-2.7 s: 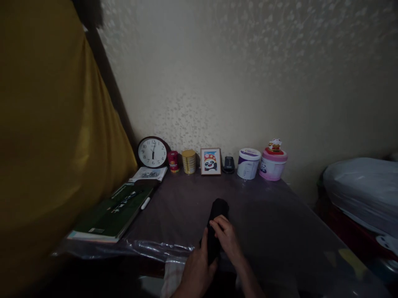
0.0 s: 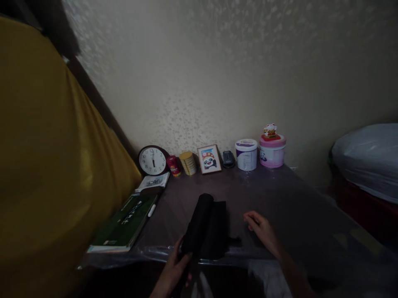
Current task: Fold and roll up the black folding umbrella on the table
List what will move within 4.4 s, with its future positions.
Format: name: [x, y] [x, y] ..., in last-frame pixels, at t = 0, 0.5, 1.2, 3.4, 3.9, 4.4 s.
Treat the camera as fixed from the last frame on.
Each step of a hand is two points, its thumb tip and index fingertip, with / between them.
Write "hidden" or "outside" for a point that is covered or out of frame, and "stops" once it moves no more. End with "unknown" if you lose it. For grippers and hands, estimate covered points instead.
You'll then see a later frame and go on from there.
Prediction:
black folding umbrella: [199, 227] [198, 225] [193, 212] hidden hidden [223, 221]
left hand: [189, 250]/[181, 235] [181, 255]/[178, 229] [182, 243]/[185, 234] unknown

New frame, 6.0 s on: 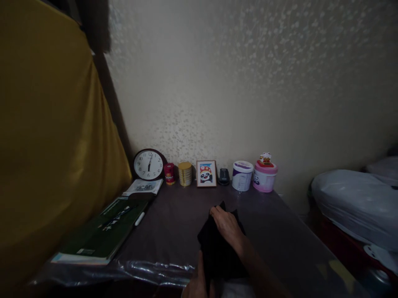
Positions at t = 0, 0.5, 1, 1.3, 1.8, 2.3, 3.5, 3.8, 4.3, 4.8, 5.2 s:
right hand: [215, 214]/[211, 216] [208, 218]/[205, 220] [207, 221]/[203, 221] [223, 238]/[220, 240] [210, 238]/[208, 227] [210, 212]/[208, 207] [230, 262]/[223, 261] [253, 245]/[252, 240] [241, 240]/[239, 232] [208, 230]/[209, 217] [201, 236]/[203, 223]

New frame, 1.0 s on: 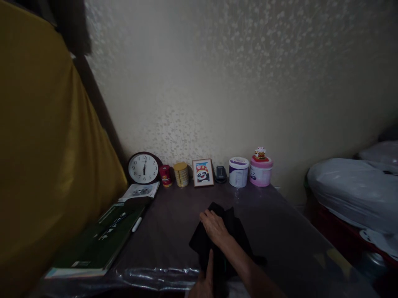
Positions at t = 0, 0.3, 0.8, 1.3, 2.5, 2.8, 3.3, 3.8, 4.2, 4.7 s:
left hand: [214, 286]/[208, 252] [214, 286]/[207, 251] [210, 287]/[206, 253] [209, 281]/[204, 255] [212, 258]/[211, 245] [217, 275]/[210, 248] [213, 284]/[208, 248] [212, 284]/[207, 252] [212, 277]/[205, 253] [214, 281]/[213, 253]
right hand: [204, 221]/[200, 221] [221, 237]/[218, 240] [208, 238]/[206, 227] [208, 211]/[206, 206] [228, 262]/[221, 261] [251, 241]/[251, 236] [239, 238]/[237, 230] [205, 230]/[206, 217] [199, 237]/[201, 224] [196, 236]/[201, 222]

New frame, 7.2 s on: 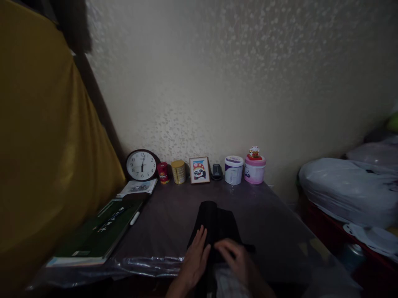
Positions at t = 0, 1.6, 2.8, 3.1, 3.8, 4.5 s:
left hand: [209, 245]/[206, 230] [205, 263]/[198, 240] [206, 265]/[195, 244] [205, 267]/[200, 240] [204, 269]/[198, 242] [194, 247]/[196, 239]
right hand: [220, 249]/[215, 250] [235, 217]/[235, 224] [199, 214]/[200, 207] [197, 218]/[193, 217] [204, 205]/[200, 203] [197, 249]/[188, 250]

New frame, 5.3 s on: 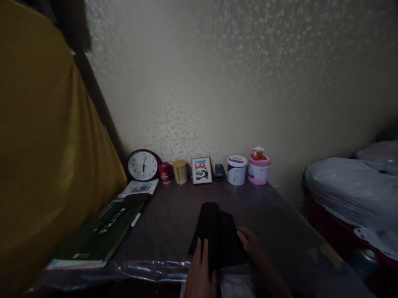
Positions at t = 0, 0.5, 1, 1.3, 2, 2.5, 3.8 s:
left hand: [209, 273]/[204, 242] [208, 273]/[204, 242] [207, 274]/[203, 242] [207, 274]/[202, 242] [206, 273]/[202, 242] [205, 273]/[199, 247] [211, 249]/[206, 238]
right hand: [238, 231]/[235, 230] [230, 218]/[229, 223] [215, 210]/[216, 206] [209, 208]/[210, 204] [200, 215]/[198, 210] [208, 221]/[202, 218] [223, 252]/[216, 260]

